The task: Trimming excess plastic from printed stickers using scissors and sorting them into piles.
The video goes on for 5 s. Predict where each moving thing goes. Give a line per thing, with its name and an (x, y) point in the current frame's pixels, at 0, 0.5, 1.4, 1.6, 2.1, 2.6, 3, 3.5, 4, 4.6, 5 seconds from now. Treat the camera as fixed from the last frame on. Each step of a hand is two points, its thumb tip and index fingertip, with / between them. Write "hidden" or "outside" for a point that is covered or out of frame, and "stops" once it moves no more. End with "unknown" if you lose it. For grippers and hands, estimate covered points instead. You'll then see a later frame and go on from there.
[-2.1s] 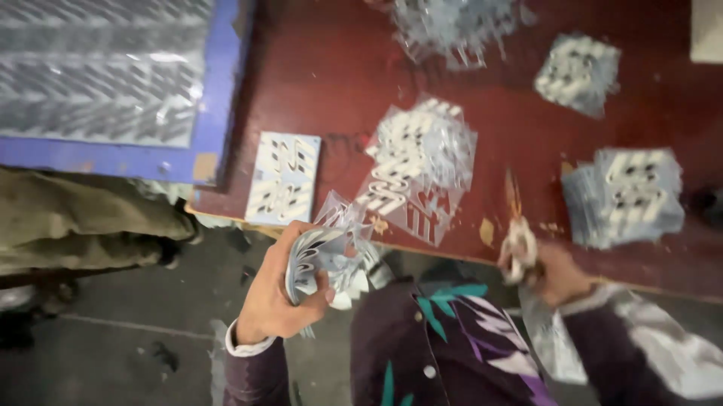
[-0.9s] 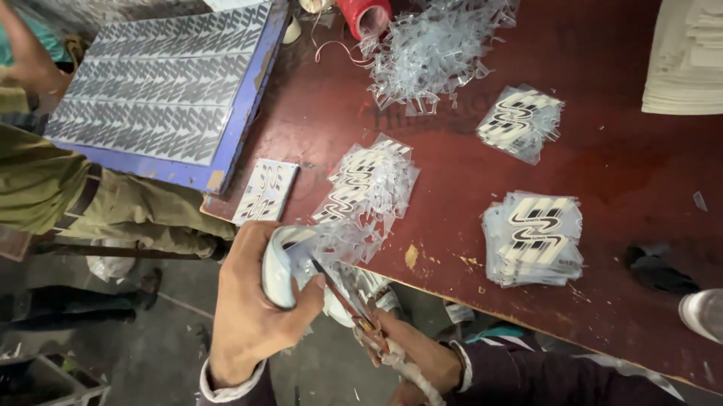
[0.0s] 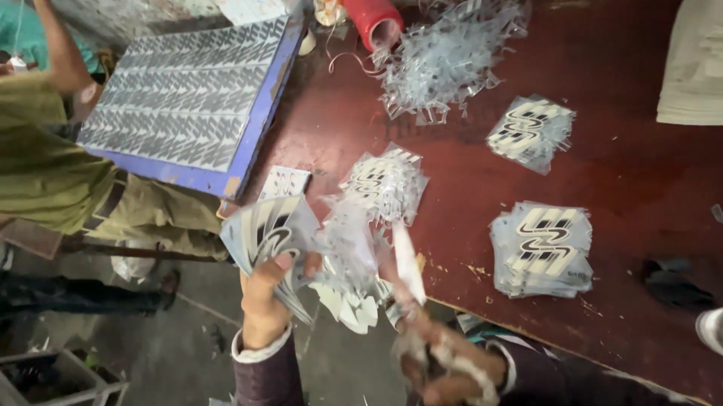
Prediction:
scissors with wrapped handles: (416, 321) (384, 330) (395, 274) (394, 270) (416, 272) (401, 316) (396, 285) (421, 250) (476, 281) (467, 320) (443, 274)
stack of printed stickers: (273, 242) (302, 233) (347, 221) (337, 213) (383, 210) (302, 189) (325, 206) (335, 181) (368, 261) (445, 270) (554, 248)
clump of clear plastic trimmings: hidden hidden hidden hidden hidden hidden (449, 242) (427, 169) (485, 191) stops
left hand: (287, 265)/(291, 225) (328, 259)/(311, 206) (359, 241)/(359, 205) (344, 234)/(349, 206) (389, 238)/(381, 198) (285, 194)/(312, 159) (327, 227)/(346, 195) (327, 200)/(338, 174) (344, 255)/(361, 233) (428, 265)/(441, 263) (542, 247)/(515, 212)
right hand: (430, 392)/(411, 357) (406, 358)/(377, 355) (370, 315)/(378, 263) (385, 299)/(389, 282) (404, 297)/(406, 277) (404, 365)/(394, 343) (373, 344)/(375, 294) (394, 284)/(397, 280) (460, 313)/(480, 307) (477, 331)/(489, 315) (607, 275)/(621, 254)

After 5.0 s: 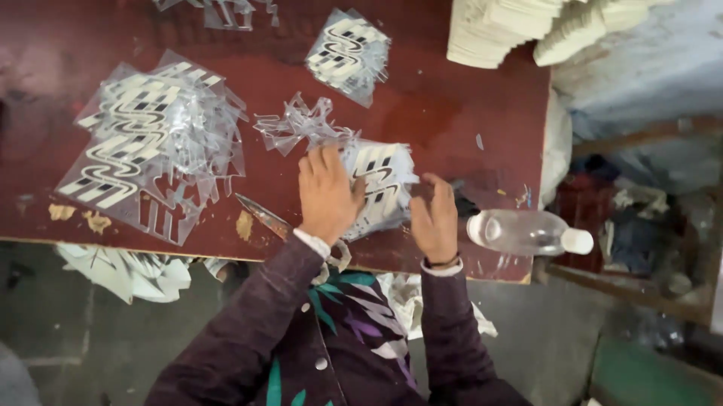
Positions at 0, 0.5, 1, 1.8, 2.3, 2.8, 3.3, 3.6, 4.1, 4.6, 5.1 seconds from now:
stack of printed stickers: (375, 183) (307, 190) stops
bunch of printed stickers: (158, 141) (158, 141) (158, 141) (158, 141) (158, 141) (87, 305) (118, 323) (125, 352) (125, 358) (132, 375) (163, 303)
clump of clear plastic trimmings: (303, 124) (303, 124) (252, 0) hidden hidden hidden hidden hidden hidden hidden hidden
left hand: (364, 183)/(333, 148) (326, 219)/(285, 187) (82, 301)/(68, 285) outside/(36, 249) outside/(31, 234) outside/(6, 251) (17, 360)/(49, 295) (22, 401)/(47, 328) outside/(48, 332) outside/(52, 362) (104, 353)/(113, 347)
right hand: (418, 199)/(426, 177) (334, 159)/(335, 96) (271, 45)/(262, 3) (63, 246)/(77, 235) (56, 253)/(53, 236) (118, 151)/(114, 136) (82, 182)/(91, 160) (140, 176)/(138, 152) (120, 350)/(100, 353) (140, 148)/(129, 142) (162, 168)/(140, 140)

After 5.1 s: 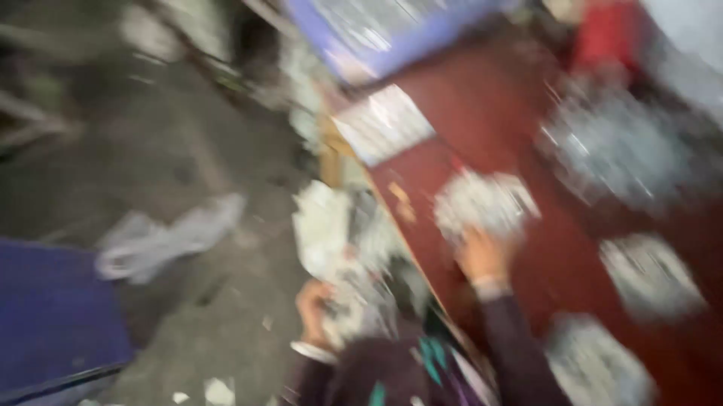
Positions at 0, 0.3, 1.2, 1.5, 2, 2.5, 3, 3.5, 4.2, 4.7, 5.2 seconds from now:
bunch of printed stickers: (352, 307) (354, 324) (368, 323) (366, 327) (357, 325) (340, 331) (353, 325) (347, 335) (361, 324) (350, 330) (352, 321)
left hand: (316, 297)/(322, 300) (325, 300)/(350, 273) (342, 312)/(380, 270) (334, 327)/(367, 276) (322, 324)/(348, 272) (295, 317)/(331, 279) (324, 308)/(348, 272) (305, 313)/(336, 283) (335, 314)/(362, 277) (307, 305)/(340, 276) (318, 296)/(345, 267)
right hand: (452, 254)/(461, 233) (458, 270)/(461, 256) (374, 369)/(379, 355) (409, 346)/(422, 345) (419, 315)/(426, 313) (454, 257)/(454, 244) (379, 373)/(369, 360) (429, 241)/(454, 238) (387, 375)/(371, 360) (454, 250)/(465, 238) (458, 251)/(461, 243)

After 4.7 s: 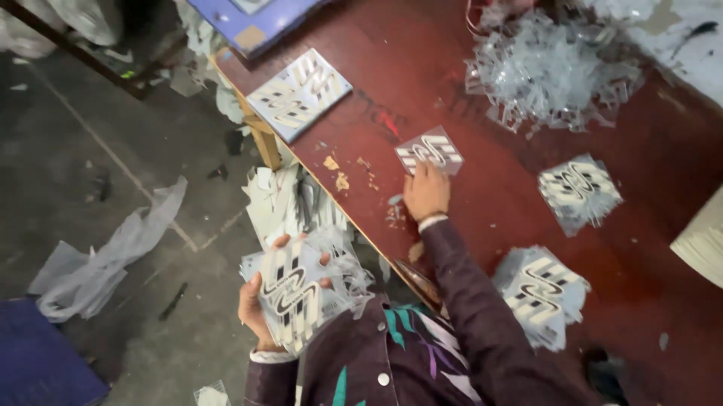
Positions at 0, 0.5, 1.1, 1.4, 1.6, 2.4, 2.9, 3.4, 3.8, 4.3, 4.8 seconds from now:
scissors with wrapped handles: (425, 286) (425, 286) (425, 286) (425, 286) (425, 286) (425, 286) (441, 299) (401, 310) (356, 200) (372, 262) (422, 251)
bunch of printed stickers: (297, 293) (302, 281) (309, 275) (306, 267) (332, 267) (385, 185) (379, 191) (349, 96) (363, 92) (387, 67) (401, 143)
left hand: (251, 276)/(284, 236) (260, 265)/(288, 225) (287, 281)/(296, 215) (271, 276)/(295, 206) (310, 287)/(341, 204) (377, 200)/(374, 169) (362, 178)/(371, 172) (332, 84)/(338, 74) (329, 73)/(347, 55) (373, 59)/(369, 46) (372, 127)/(369, 106)
right hand: (408, 178)/(417, 164) (414, 179)/(415, 169) (347, 296)/(335, 276) (382, 259)/(384, 240) (376, 263)/(378, 208) (398, 204)/(394, 190) (450, 342)/(463, 321) (398, 345)/(397, 341) (325, 232)/(346, 220) (366, 299)/(331, 285) (360, 289)/(363, 240)

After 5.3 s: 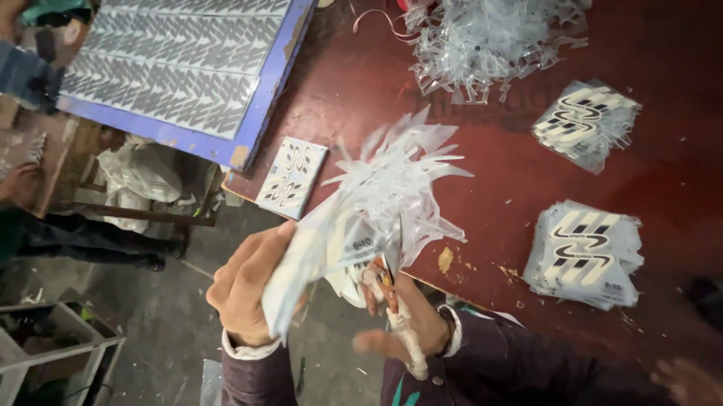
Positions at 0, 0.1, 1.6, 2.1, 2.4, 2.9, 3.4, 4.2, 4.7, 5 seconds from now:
scissors with wrapped handles: (392, 302) (390, 300) (403, 329) (411, 316) (410, 303) (422, 269) (420, 275) (421, 284) (523, 243) (546, 269)
bunch of printed stickers: (328, 248) (325, 251) (320, 265) (340, 257) (353, 244) (372, 235) (357, 192) (351, 276) (305, 255) (303, 279)
clump of clear plastic trimmings: hidden hidden hidden hidden hidden hidden hidden (388, 207) (366, 212) (366, 212)
left hand: (300, 255)/(276, 224) (307, 260)/(277, 227) (298, 271)/(296, 262) (324, 256)/(325, 251) (335, 245)/(334, 239) (359, 227)/(366, 226) (341, 183)/(342, 185) (338, 264)/(347, 264) (301, 257)/(301, 245) (299, 286)/(301, 277)
right hand: (359, 347)/(360, 294) (368, 333)/(372, 304) (589, 277)/(621, 241) (462, 314)/(468, 279) (387, 287)/(366, 273) (384, 305)/(393, 234) (405, 329)/(415, 291) (407, 295)/(395, 279) (509, 263)/(520, 263) (465, 264)/(488, 215)

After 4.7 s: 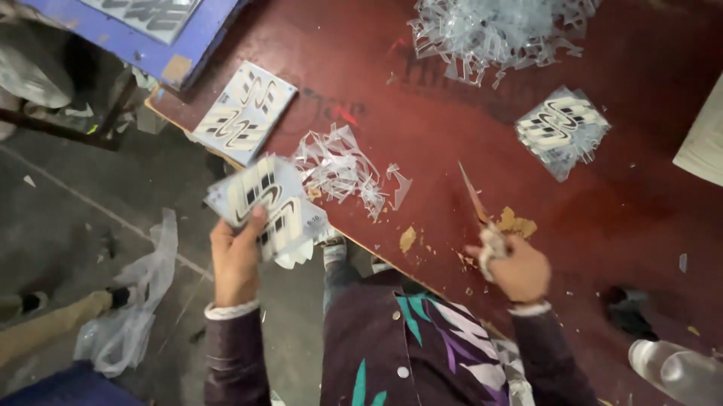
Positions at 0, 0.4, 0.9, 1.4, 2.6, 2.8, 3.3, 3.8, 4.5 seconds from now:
scissors with wrapped handles: (486, 226) (498, 253) stops
bunch of printed stickers: (267, 209) (256, 233) (208, 243) (219, 178) (287, 185) (307, 190) (353, 212) (375, 197) (352, 164)
clump of clear plastic trimmings: (342, 169) (342, 169) (289, 189) hidden hidden hidden hidden hidden hidden
left hand: (263, 211)/(262, 196) (251, 241)/(252, 230) (199, 246)/(200, 235) (212, 176)/(217, 165) (281, 181)/(289, 178) (304, 187)/(313, 183) (344, 209)/(350, 189) (359, 198)/(366, 192) (361, 164)/(319, 137)
right hand: (476, 245)/(484, 246) (438, 241)/(471, 196) (296, 195)/(295, 176) unknown

